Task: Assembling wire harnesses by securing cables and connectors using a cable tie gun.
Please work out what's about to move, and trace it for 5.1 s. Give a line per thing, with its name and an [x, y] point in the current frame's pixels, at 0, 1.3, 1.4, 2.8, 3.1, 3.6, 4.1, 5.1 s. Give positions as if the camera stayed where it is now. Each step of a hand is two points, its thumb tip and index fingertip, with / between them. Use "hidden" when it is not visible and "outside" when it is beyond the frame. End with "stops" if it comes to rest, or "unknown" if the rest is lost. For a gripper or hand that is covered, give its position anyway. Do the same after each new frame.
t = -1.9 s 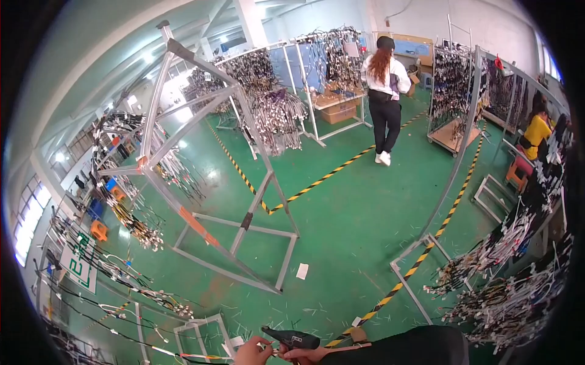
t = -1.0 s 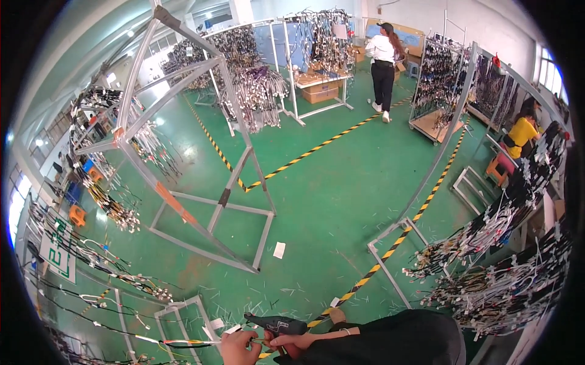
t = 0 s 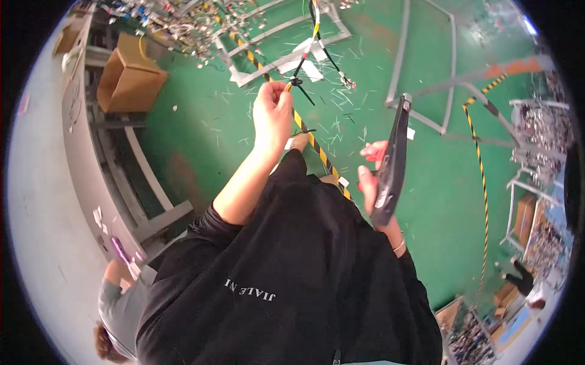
black and red cable tie gun: [391, 169] [349, 133] [350, 133] [366, 121] [349, 85] outside hidden hidden
black branched wire harness: [314, 36] [293, 23] [291, 21] outside outside outside stops
left hand: [290, 91]/[289, 89] [274, 89]/[271, 81] [275, 88]/[272, 80] [290, 69]/[287, 66] [301, 89]/[296, 82] outside unknown
right hand: [358, 165]/[374, 143] [325, 158]/[322, 124] [325, 156]/[324, 125] [371, 124]/[375, 103] [349, 89]/[351, 79] [313, 8]/outside unknown

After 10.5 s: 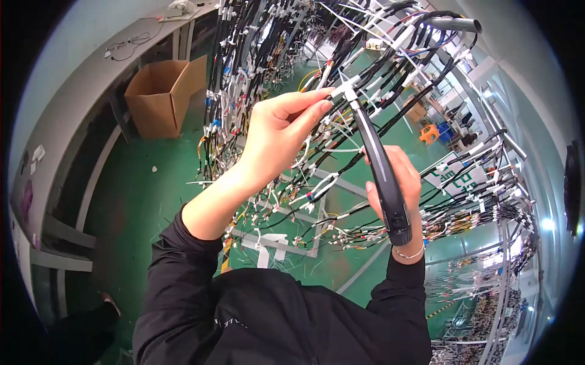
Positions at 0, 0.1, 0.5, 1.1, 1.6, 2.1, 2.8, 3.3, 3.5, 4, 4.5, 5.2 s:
black and red cable tie gun: [382, 169] [384, 166] [351, 229] [309, 285] [302, 301] [305, 311] [252, 343] [268, 339] [279, 322] [258, 338] [267, 352] [257, 340]
black wire harness with white ties: [343, 91] [340, 92] [279, 168] [265, 229] [255, 242] [229, 263] [221, 288] [203, 281] [204, 263] [218, 277] [221, 276] [225, 265]
left hand: [325, 106]/[329, 93] [323, 106]/[325, 92] [254, 168]/[275, 184] [254, 248]/[254, 233] [244, 257]/[244, 246] [212, 260]/[226, 278] [214, 300]/[218, 288] [200, 298]/[204, 292] [206, 284]/[208, 280] [220, 273]/[227, 275] [219, 332]/[233, 328] [218, 345]/[221, 346]
right hand: [372, 182]/[373, 153] [364, 168]/[374, 154] [341, 228]/[350, 214] [299, 295]/[302, 275] [288, 308]/[292, 289] [289, 314]/[297, 298] [243, 344]/[244, 331] [248, 339]/[256, 332] [263, 325]/[263, 315] [253, 347]/[246, 341] [265, 361]/[259, 350] [250, 346]/[240, 344]

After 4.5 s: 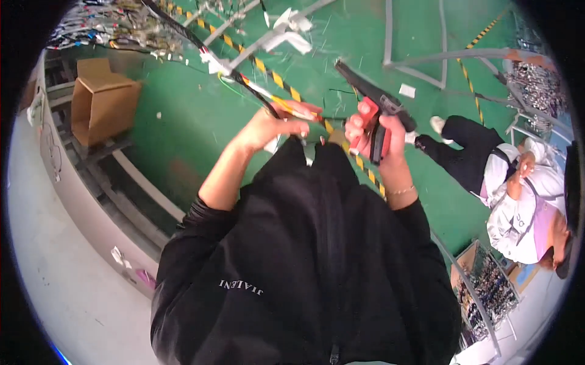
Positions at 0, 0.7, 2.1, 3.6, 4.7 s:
black and red cable tie gun: [377, 102] [353, 99] [396, 175] [344, 162] [361, 163]
black wire harness with white ties: [229, 73] [221, 62] [126, 73] [146, 71] [138, 99]
left hand: [305, 132]/[315, 111] [321, 149]/[326, 146] [310, 68]/[310, 58] [312, 94]/[316, 90] [252, 126]/[255, 122]
right hand: [386, 117]/[365, 109] [353, 114]/[342, 123] [362, 197]/[362, 168] [353, 168]/[360, 140] [344, 174]/[358, 156]

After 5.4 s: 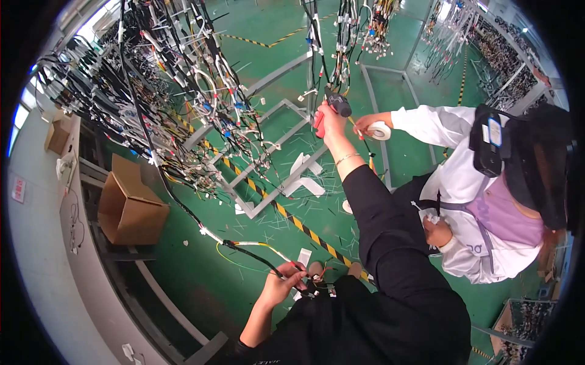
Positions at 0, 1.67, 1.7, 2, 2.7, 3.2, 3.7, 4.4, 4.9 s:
black and red cable tie gun: [335, 105] [346, 144] [344, 154] [387, 267] [402, 326] [410, 310] [404, 306] [394, 302] [390, 307]
black wire harness with white ties: [215, 237] [229, 227] [226, 228] [193, 233] [189, 315] [186, 310] [176, 318] [173, 294] [176, 282]
left hand: [303, 273]/[304, 269] [313, 271]/[314, 268] [312, 271]/[313, 269] [300, 245]/[298, 249] [331, 289]/[330, 281] [339, 277]/[342, 272] [338, 270]/[338, 269] [326, 284]/[331, 264] [320, 283]/[323, 264]
right hand: [319, 105]/[323, 103] [329, 154]/[331, 148] [328, 164]/[328, 156] [366, 279]/[369, 261] [384, 350]/[374, 333] [391, 340]/[382, 319] [371, 331]/[377, 327] [373, 323]/[372, 323] [387, 331]/[362, 319]

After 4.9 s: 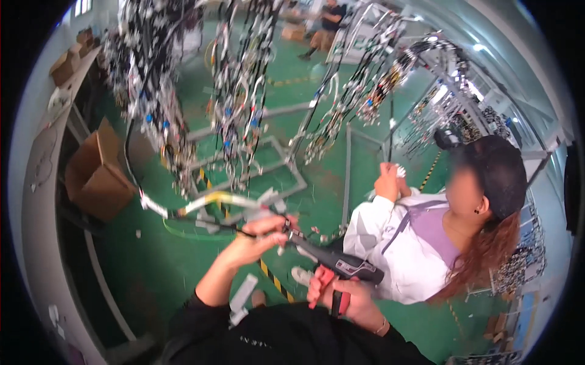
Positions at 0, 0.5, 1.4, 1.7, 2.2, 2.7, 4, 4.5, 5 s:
black and red cable tie gun: [340, 263] [332, 292] [325, 288] [314, 290] [290, 279] [281, 235] [323, 37] [317, 15] [316, 23]
black wire harness with white ties: [169, 212] [182, 227] [182, 209] [168, 178] [169, 182] [182, 159] [273, 22] [274, 12] [269, 26]
left hand: [287, 240]/[291, 230] [250, 265]/[261, 240] [255, 265]/[264, 247] [251, 258]/[261, 247] [239, 257]/[250, 248] [214, 250]/[211, 232] outside outside outside
right hand: [339, 283]/[317, 277] [318, 296]/[315, 279] [312, 293]/[314, 278] [313, 286]/[311, 280] [294, 279]/[296, 275] [281, 245]/[286, 229] [310, 41]/[311, 28] [307, 25]/[303, 10] [298, 26]/[306, 22]

